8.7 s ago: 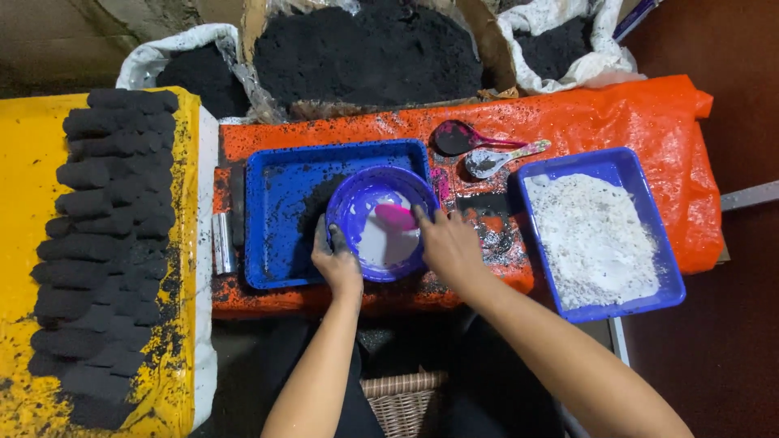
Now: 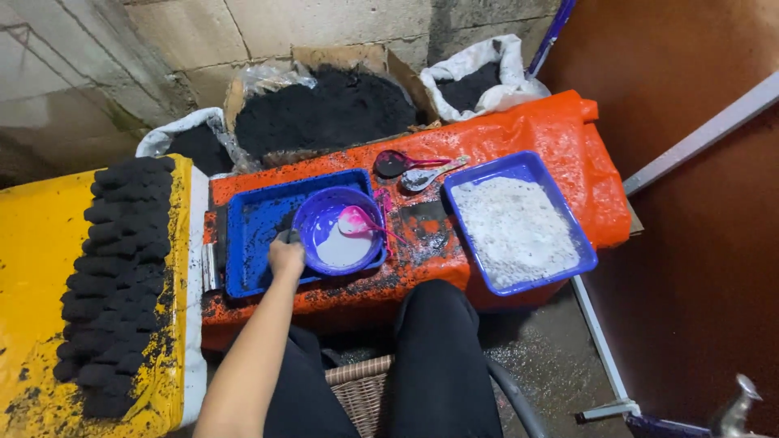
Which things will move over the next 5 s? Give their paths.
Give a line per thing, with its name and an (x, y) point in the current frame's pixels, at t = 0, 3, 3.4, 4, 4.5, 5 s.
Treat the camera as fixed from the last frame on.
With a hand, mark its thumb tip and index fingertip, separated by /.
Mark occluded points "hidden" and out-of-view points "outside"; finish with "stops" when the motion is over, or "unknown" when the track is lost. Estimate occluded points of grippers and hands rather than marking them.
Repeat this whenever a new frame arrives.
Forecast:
round purple bowl: (340, 231) (308, 224) (330, 239) (338, 243) (320, 240) (307, 238)
bright pink plastic spoon: (363, 225) (363, 225) (378, 242) (390, 240) (386, 214) (353, 261)
left hand: (297, 235)/(296, 232) (273, 247)/(260, 244) (294, 251)/(288, 251) (310, 259)/(293, 244) (273, 242)/(283, 239) (253, 241)/(265, 244)

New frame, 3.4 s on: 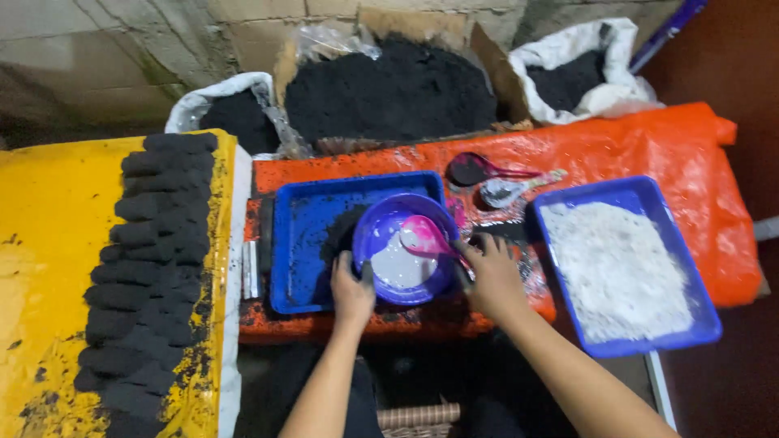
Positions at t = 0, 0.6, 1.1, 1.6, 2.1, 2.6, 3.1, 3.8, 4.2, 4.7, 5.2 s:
round purple bowl: (405, 248) (416, 256) (399, 253) (387, 250) (389, 242) (377, 246) (381, 253) (383, 256) (391, 248) (385, 246) (383, 256)
bright pink plastic spoon: (432, 241) (443, 239) (448, 212) (403, 259) (428, 235) (428, 234) (427, 256) (412, 266) (409, 272) (432, 229) (438, 250)
left hand: (367, 262)/(358, 259) (387, 275)/(365, 252) (350, 253)/(358, 248) (326, 250)/(339, 254) (334, 249)/(339, 246) (325, 248)/(330, 243) (335, 248)/(339, 246) (344, 253)/(347, 250) (345, 247)/(351, 246) (333, 248)/(342, 248) (338, 251)/(344, 249)
right hand: (460, 272)/(455, 246) (469, 263)/(462, 246) (464, 244)/(447, 216) (407, 292)/(395, 266) (437, 263)/(416, 237) (427, 273)/(424, 240) (427, 287)/(422, 265) (409, 292)/(403, 277) (426, 304)/(413, 267) (441, 242)/(429, 225) (440, 258)/(443, 259)

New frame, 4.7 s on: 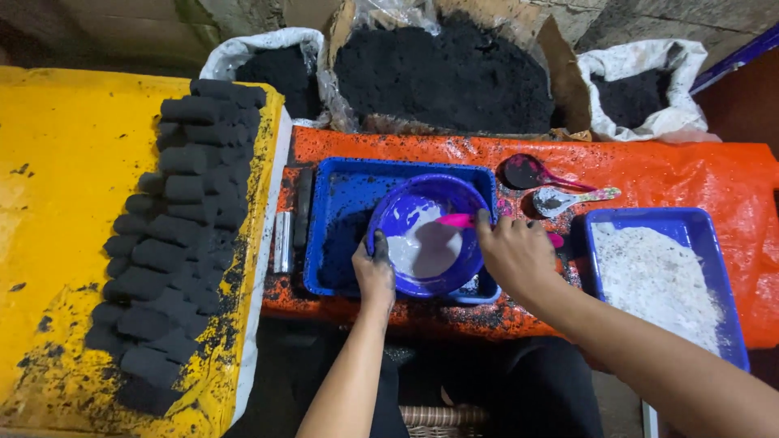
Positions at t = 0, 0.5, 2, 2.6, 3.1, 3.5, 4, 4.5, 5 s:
round purple bowl: (431, 235) (428, 245) (432, 235) (430, 222) (423, 227) (422, 227) (420, 224) (406, 222) (416, 230)
bright pink plastic spoon: (459, 223) (459, 246) (425, 257) (437, 255) (416, 270) (411, 263) (400, 254) (409, 263) (419, 266)
left hand: (382, 229)/(388, 230) (389, 233)/(392, 231) (376, 224)/(387, 225) (367, 219)/(381, 220) (373, 219)/(380, 221) (375, 224)/(377, 227) (371, 223)/(379, 226) (356, 222)/(367, 222) (366, 227)/(374, 229)
right hand: (498, 240)/(487, 220) (490, 256)/(489, 257) (458, 300)/(450, 258) (480, 283)/(468, 253) (457, 290)/(442, 270) (442, 296)/(436, 260) (427, 287)/(422, 250) (455, 279)/(436, 258) (461, 280)/(444, 262)

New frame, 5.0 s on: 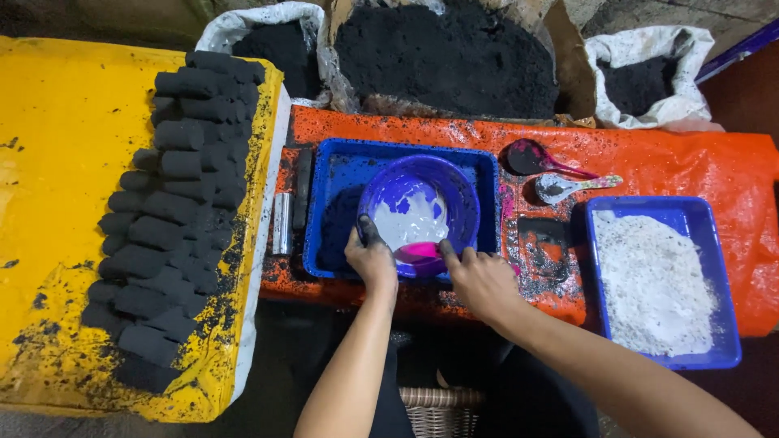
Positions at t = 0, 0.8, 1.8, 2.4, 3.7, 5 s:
bright pink plastic spoon: (421, 252) (426, 241) (454, 210) (439, 240) (447, 217) (429, 222)
left hand: (368, 211)/(376, 213) (385, 216)/(383, 214) (381, 217)/(385, 219) stops
right hand: (463, 266)/(446, 248) (435, 268)/(434, 253) (486, 245)/(477, 211) (451, 266)/(448, 252) (497, 250)/(476, 214) (464, 253)/(450, 224)

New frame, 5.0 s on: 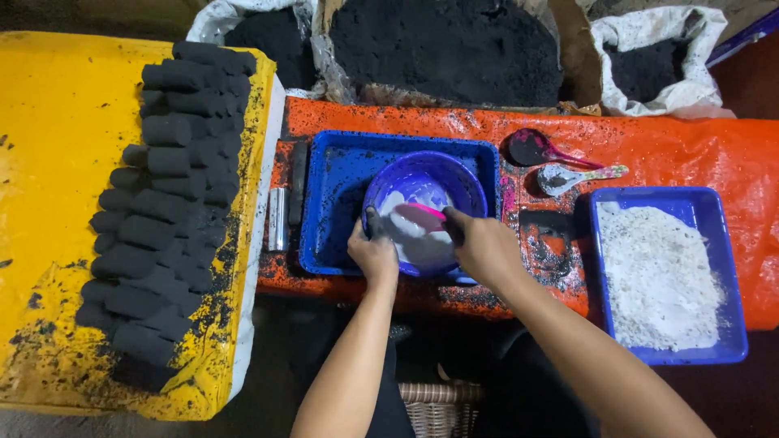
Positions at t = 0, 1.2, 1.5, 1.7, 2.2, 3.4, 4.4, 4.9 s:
bright pink plastic spoon: (425, 215) (432, 207) (441, 204) (427, 202) (441, 222) (439, 242) (436, 238) (438, 204)
right hand: (461, 246)/(446, 217) (473, 238)/(454, 207) (489, 232)/(469, 203) (466, 227)/(454, 210) (467, 269)/(462, 227) (444, 260)/(435, 249) (454, 251)/(450, 246) (489, 234)/(474, 215)

